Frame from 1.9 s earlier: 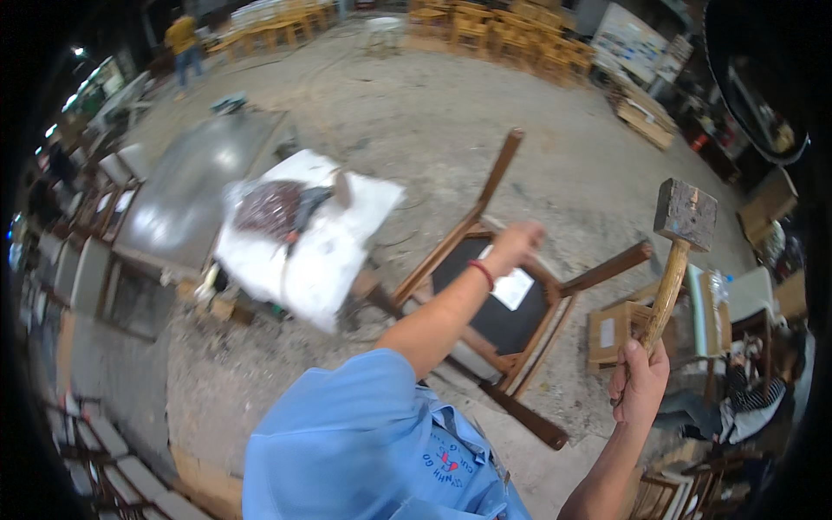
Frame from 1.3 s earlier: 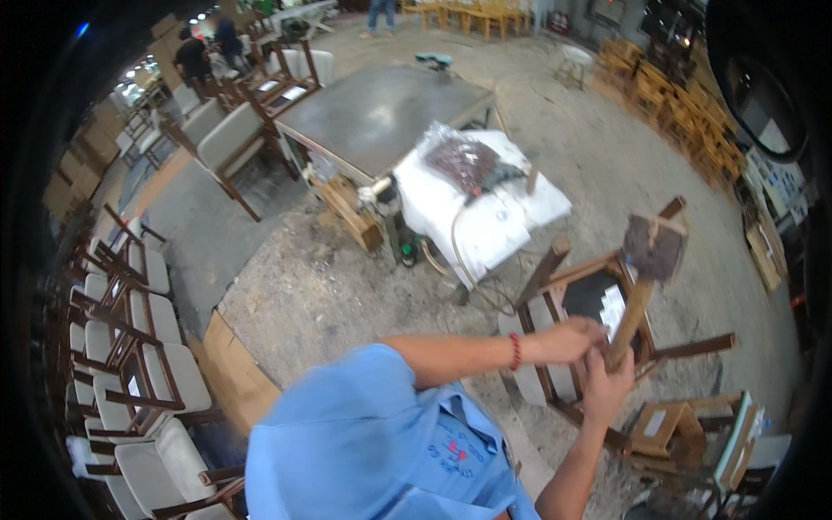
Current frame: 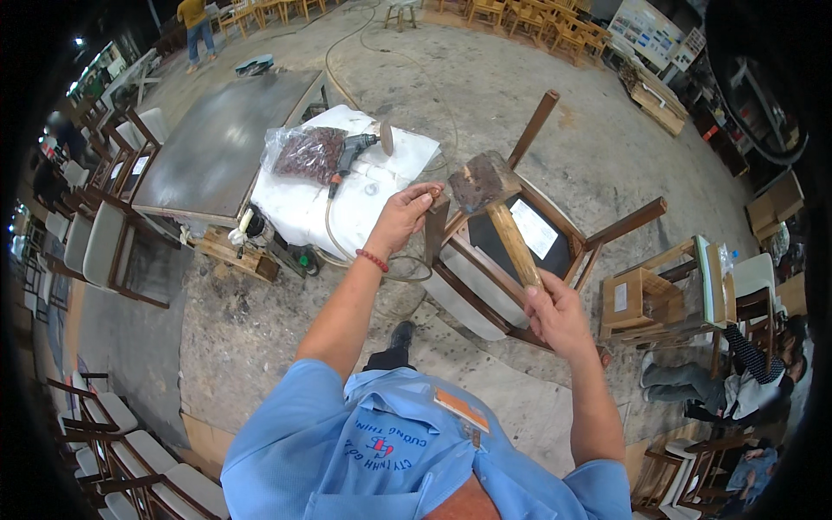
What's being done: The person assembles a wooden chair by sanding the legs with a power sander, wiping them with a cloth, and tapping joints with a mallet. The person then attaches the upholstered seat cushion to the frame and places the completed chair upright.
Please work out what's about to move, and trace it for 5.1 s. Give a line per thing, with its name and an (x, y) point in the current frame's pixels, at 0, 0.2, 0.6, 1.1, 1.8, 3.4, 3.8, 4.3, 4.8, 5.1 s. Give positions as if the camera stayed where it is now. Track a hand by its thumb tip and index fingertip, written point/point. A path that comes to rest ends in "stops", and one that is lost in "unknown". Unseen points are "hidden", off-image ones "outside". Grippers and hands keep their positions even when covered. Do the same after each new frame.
wooden-handled mallet: (499, 214) (490, 207) (475, 187) (518, 129) (505, 176) (346, 215) hidden hidden hidden hidden
wooden chair with pale upholstery: (514, 253) (514, 253) (514, 253) (521, 253) (528, 260) (511, 257) (522, 263) (533, 374) (509, 430) (512, 442)
left hand: (431, 194)/(440, 187) (431, 196)/(438, 187) (433, 199)/(437, 188) (454, 225)/(437, 197) (455, 239)/(452, 208) (420, 252)/(433, 255) (493, 362)/(503, 333) (638, 412)/(621, 401) (581, 493)/(571, 476) (574, 504)/(565, 488)
right hand: (530, 286)/(523, 281) (532, 278)/(531, 256) (535, 257)/(537, 221) (559, 256)/(561, 238) (518, 256)/(530, 219) (402, 455)/(399, 450) (383, 449)/(378, 443) (445, 482)/(447, 470) (434, 481)/(421, 480) (459, 493)/(448, 489)

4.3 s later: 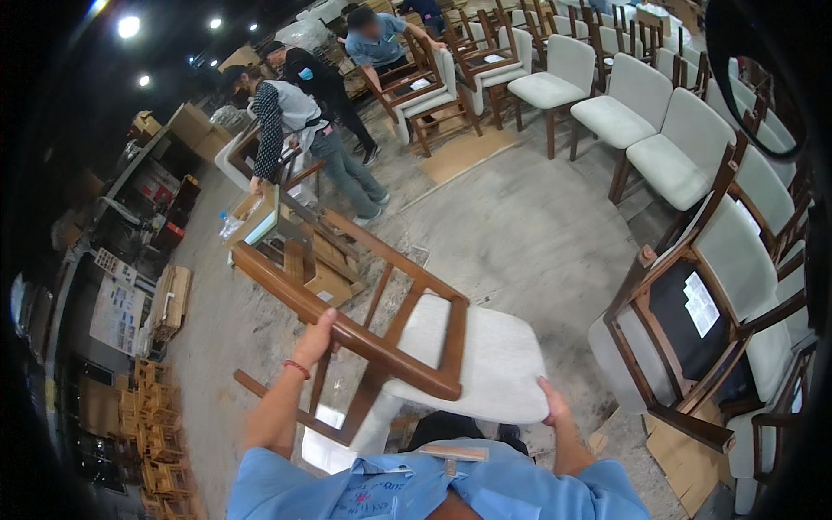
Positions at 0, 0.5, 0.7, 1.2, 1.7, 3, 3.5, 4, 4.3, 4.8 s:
wooden chair with pale upholstery: (410, 357) (448, 289) (452, 268) (468, 199) (458, 151) hidden hidden hidden hidden hidden
left hand: (334, 305)/(341, 324) (466, 232)/(460, 257) (484, 220)/(479, 241) (393, 223)/(385, 230) (409, 301)/(402, 311) unknown
right hand: (537, 379)/(529, 379) (539, 394)/(552, 395) (532, 371)/(540, 374) (532, 158)/(548, 178) (502, 144)/(511, 144) unknown

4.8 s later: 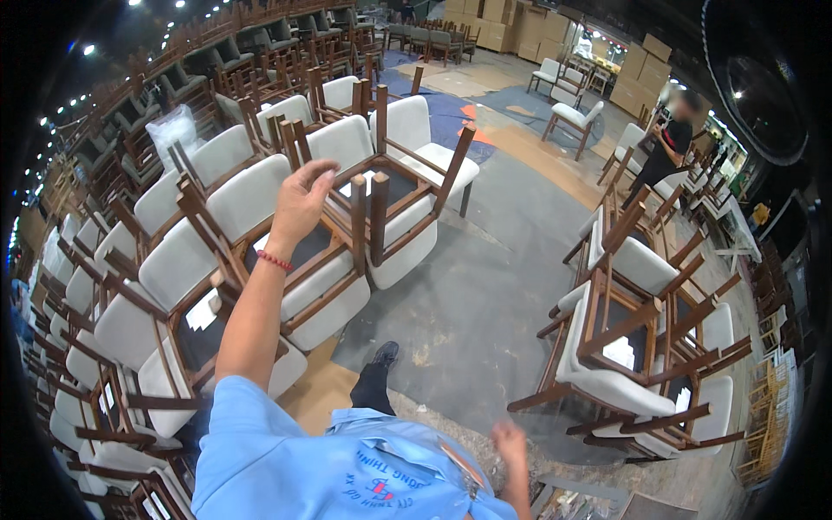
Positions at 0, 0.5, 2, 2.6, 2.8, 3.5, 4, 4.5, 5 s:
wooden chair with pale upholstery: (394, 211) (374, 195) (450, 500) hidden hidden hidden hidden hidden hidden
left hand: (335, 166)/(329, 147) (362, 237)/(372, 238) outside unknown
right hand: (498, 428)/(496, 430) (449, 406)/(445, 410) (332, 481)/(338, 474) unknown

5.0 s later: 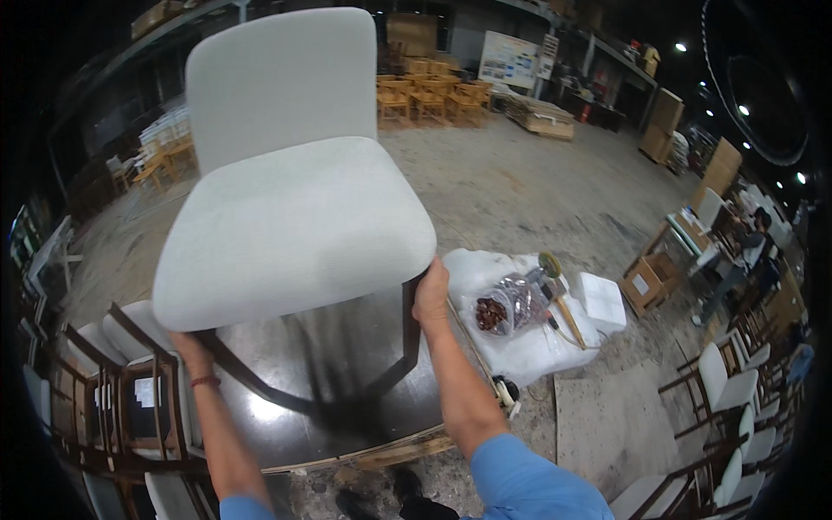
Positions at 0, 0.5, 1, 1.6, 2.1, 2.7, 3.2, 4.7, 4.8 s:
wooden chair with pale upholstery: (296, 227) (333, 286) (600, 461) (723, 438) (687, 323) (658, 255) (644, 277) (656, 271) (657, 270)
white applicator bottle with black tip: (503, 395) (503, 395) hidden hidden hidden hidden hidden (634, 291) (638, 289)
left hand: (174, 310)/(179, 294) (208, 416)/(217, 396) (148, 336)/(178, 312) unknown
right hand: (437, 251)/(418, 249) (590, 265)/(566, 241) (672, 441)/(655, 370) (703, 480)/(691, 472) (673, 445)/(660, 440) (633, 392)/(627, 397) (652, 355)/(648, 359) (670, 270)/(665, 272) (668, 270)/(665, 272)

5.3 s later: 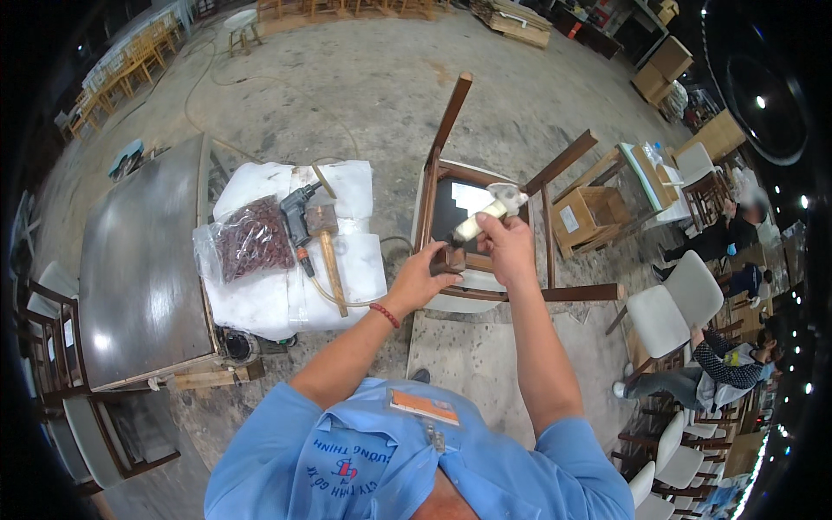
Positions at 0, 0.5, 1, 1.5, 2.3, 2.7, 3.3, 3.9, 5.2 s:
white applicator bottle with black tip: (485, 218) (497, 240) (645, 287) (636, 287) (645, 287) (609, 131) (605, 132) (602, 134) (474, 67)
left hand: (456, 279)/(440, 245) (454, 281)/(439, 248) (445, 262)/(434, 246) (430, 259)/(423, 248) (441, 274)/(433, 254) (428, 293)/(417, 269) (420, 294)/(404, 275) (421, 300)/(409, 276) (447, 291)/(433, 271)
right hand: (477, 213)/(480, 216) (491, 238)/(489, 240) (647, 281)/(643, 284) (634, 280)/(629, 283) (644, 278)/(640, 281) (609, 125)/(607, 131) (602, 125)/(600, 130) (600, 127)/(598, 133) (473, 63)/(472, 69)

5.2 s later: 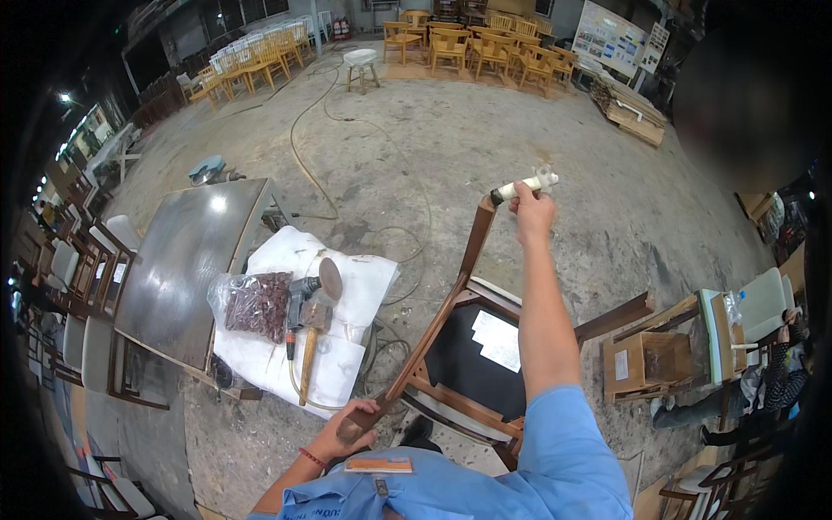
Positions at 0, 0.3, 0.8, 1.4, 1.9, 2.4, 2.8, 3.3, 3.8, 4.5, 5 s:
wooden-handled mallet: (311, 342) (311, 342) (311, 342) (311, 342) (311, 342) (320, 338) (324, 333) (318, 355) (295, 376) (404, 519) outside
white applicator bottle with black tip: (523, 187) (522, 180) (444, 198) (214, 356) (227, 377) (224, 373) hidden hidden hidden hidden hidden
left hand: (377, 436)/(373, 414) (377, 429)/(373, 410) (346, 394)/(348, 376) (214, 363)/(221, 359) (229, 384)/(223, 381) (227, 381)/(221, 380) (225, 316)/(223, 311) (236, 285)/(240, 278) (226, 282)/(226, 276) (438, 493)/(440, 500) (493, 515)/(490, 517)
right hand: (520, 181)/(521, 189) (512, 174)/(513, 180) (437, 205)/(443, 195) (239, 368)/(222, 351) (328, 370)/(340, 361) (328, 368)/(343, 360) (336, 369)/(342, 367) (322, 397)/(336, 390) (301, 426)/(317, 412) outside outside

